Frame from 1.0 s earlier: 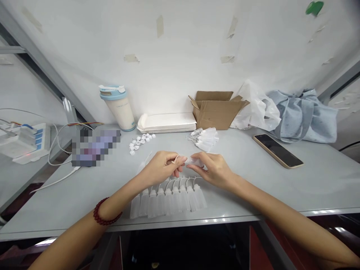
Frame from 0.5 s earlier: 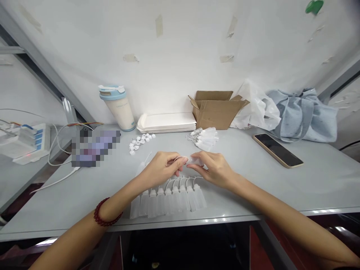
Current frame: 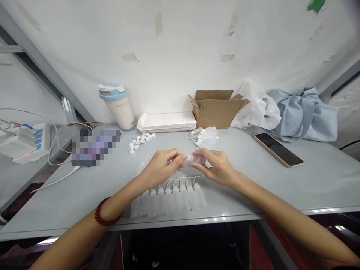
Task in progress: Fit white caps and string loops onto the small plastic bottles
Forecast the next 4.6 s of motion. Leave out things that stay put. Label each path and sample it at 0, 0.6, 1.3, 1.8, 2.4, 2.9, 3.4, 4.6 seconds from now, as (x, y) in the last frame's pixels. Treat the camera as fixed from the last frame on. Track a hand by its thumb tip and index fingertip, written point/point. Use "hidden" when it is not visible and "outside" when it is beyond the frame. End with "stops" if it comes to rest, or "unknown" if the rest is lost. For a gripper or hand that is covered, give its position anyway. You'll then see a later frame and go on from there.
small translucent plastic bottle: (195, 159) (196, 160) (195, 161) (196, 164) (209, 141) (210, 143) hidden hidden
small translucent plastic bottle: (201, 197) (201, 197) (201, 197) (201, 197) (201, 197) (201, 197) (201, 196) (193, 167)
white needle-tip cap: (186, 157) (187, 159) (185, 160) (188, 164) (201, 138) (201, 142) hidden hidden
left hand: (187, 156)/(186, 166) (188, 159)/(185, 168) (189, 160)/(188, 167) (190, 168)/(186, 177) (143, 142)/(140, 143) (134, 152)/(133, 153) unknown
right hand: (191, 165)/(193, 159) (191, 164)/(194, 159) (191, 166)/(193, 163) (192, 158)/(202, 172) (205, 141)/(205, 142) (209, 143)/(209, 142) (203, 199)/(219, 201) (196, 169)/(199, 181)

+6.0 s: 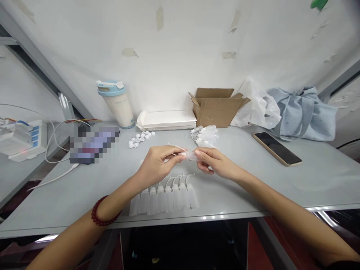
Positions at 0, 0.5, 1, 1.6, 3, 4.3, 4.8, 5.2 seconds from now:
small translucent plastic bottle: (193, 197) (193, 197) (193, 197) (193, 197) (193, 197) (194, 198) (195, 167) (189, 160)
white needle-tip cap: hidden hidden hidden hidden hidden hidden (156, 141) (182, 149)
left hand: (186, 156)/(188, 156) (188, 157)/(188, 160) (186, 154)/(187, 158) (186, 157)/(184, 163) (187, 160)/(188, 160) (140, 146)/(137, 150) (159, 142)/(154, 147) (183, 148)/(182, 153)
right hand: (195, 151)/(200, 164) (195, 151)/(204, 164) (196, 148)/(201, 163) (191, 159)/(191, 158) (194, 150)/(200, 165) (195, 202)/(191, 201) (196, 176)/(195, 179) (192, 171)/(195, 173)

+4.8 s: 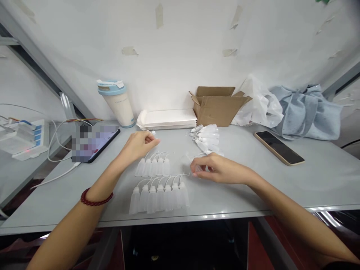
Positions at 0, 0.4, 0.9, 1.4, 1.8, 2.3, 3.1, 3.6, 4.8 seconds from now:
small translucent plastic bottle: (195, 166) (188, 158) (188, 162) (191, 160) (192, 160) (194, 159) (194, 161) (194, 158) (195, 155)
white needle-tip cap: (156, 140) (182, 148) (184, 151) (184, 152) (185, 155) stops
left hand: (159, 141)/(154, 146) (183, 147)/(182, 152) (187, 150)/(186, 154) (185, 152)/(187, 154) (185, 154)/(185, 160) (186, 156)/(189, 158) (188, 157)/(185, 166) (187, 154)/(186, 159) (188, 152)/(185, 169)
right hand: (196, 175)/(195, 178) (192, 170)/(195, 172) (190, 171)/(199, 169) (193, 161)/(202, 159) (193, 159)/(201, 158) (195, 157)/(202, 156) (194, 159)/(201, 158) (191, 159)/(197, 156) (195, 155)/(192, 154)

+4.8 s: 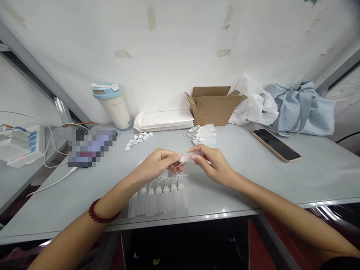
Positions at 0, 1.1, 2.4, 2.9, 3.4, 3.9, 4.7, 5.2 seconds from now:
small translucent plastic bottle: (192, 156) (192, 157) (211, 136) hidden hidden hidden hidden hidden
small translucent plastic bottle: (183, 197) (183, 197) (183, 197) (183, 197) (187, 197) (191, 173) (189, 169) (190, 169)
white needle-tip cap: (183, 158) (184, 158) (201, 135) hidden hidden hidden hidden hidden
white needle-tip cap: hidden hidden hidden hidden hidden (160, 143) (183, 160) (183, 164)
left hand: (184, 153)/(183, 170) (185, 155)/(183, 169) (133, 145)/(131, 141) (135, 147)/(137, 139) (138, 147)/(142, 146) (165, 145)/(160, 145) (185, 163)/(186, 167) (185, 167)/(186, 171)
right hand: (192, 155)/(189, 155) (191, 155)/(188, 159) (207, 136)/(205, 134) (187, 177)/(182, 175) (188, 206)/(183, 204) (191, 177)/(188, 176) (194, 173)/(192, 183) (194, 173)/(195, 185)

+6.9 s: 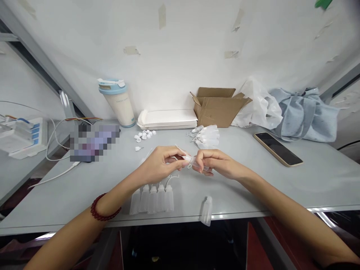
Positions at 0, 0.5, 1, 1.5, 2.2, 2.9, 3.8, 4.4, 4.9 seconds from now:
small translucent plastic bottle: (194, 162) (193, 158) (193, 158) (195, 159) (197, 160) (198, 153) stops
small translucent plastic bottle: (206, 211) (206, 211) (206, 211) (206, 211) (206, 211) (206, 211) (206, 211) (202, 210) (198, 168)
white needle-tip cap: (187, 158) (184, 156) (186, 156) (188, 157) (189, 158) (189, 152) (193, 149) stops
thin white string loop: (189, 167) (189, 166) (189, 165) (190, 165) (190, 166) (190, 164) (186, 166) (181, 150) (179, 150)
left hand: (189, 162)/(189, 163) (187, 156)/(184, 160) (188, 155)/(186, 162) (190, 158)/(187, 169) (190, 157)/(183, 170) (187, 160)/(188, 158) (178, 163)/(178, 169) (175, 150)/(176, 153) (172, 148)/(172, 150)
right hand: (199, 162)/(203, 171) (192, 160)/(191, 157) (193, 157)/(193, 165) (195, 155)/(198, 168) (194, 160)/(192, 164) (194, 152)/(193, 156) (197, 151)/(197, 147) (207, 232)/(199, 226) (196, 173)/(197, 177)

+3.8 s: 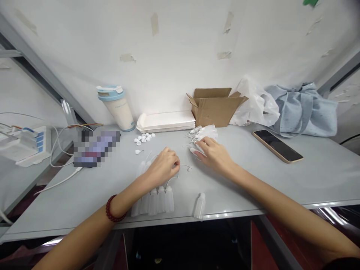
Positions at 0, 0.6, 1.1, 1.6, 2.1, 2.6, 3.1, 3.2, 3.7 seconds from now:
small translucent plastic bottle: (200, 206) (202, 210) (196, 168) (195, 164) (193, 166) (193, 164) (194, 161) (194, 160) (194, 156)
white needle-tip cap: (137, 151) (137, 151) (137, 151) (137, 151) (137, 151) (137, 151) (140, 151) (140, 151) (162, 151)
thin white string loop: (185, 167) (179, 151) (177, 151) (179, 155) (182, 157) (179, 158) (179, 153) (179, 153) (179, 147)
left hand: (177, 164)/(178, 170) (174, 151)/(174, 154) (170, 149)/(171, 152) (173, 155)/(174, 157) (181, 161)/(186, 159) (187, 160)/(188, 164) (145, 149)/(147, 147) (140, 153)/(143, 151) (164, 153)/(159, 152)
right hand: (196, 151)/(196, 147) (207, 231)/(199, 225) (195, 173)/(196, 177) (193, 171)/(196, 173) (193, 175)/(195, 178) (191, 171)/(187, 158) (191, 165)/(189, 158) (191, 165)/(190, 157) (191, 161)/(192, 153)

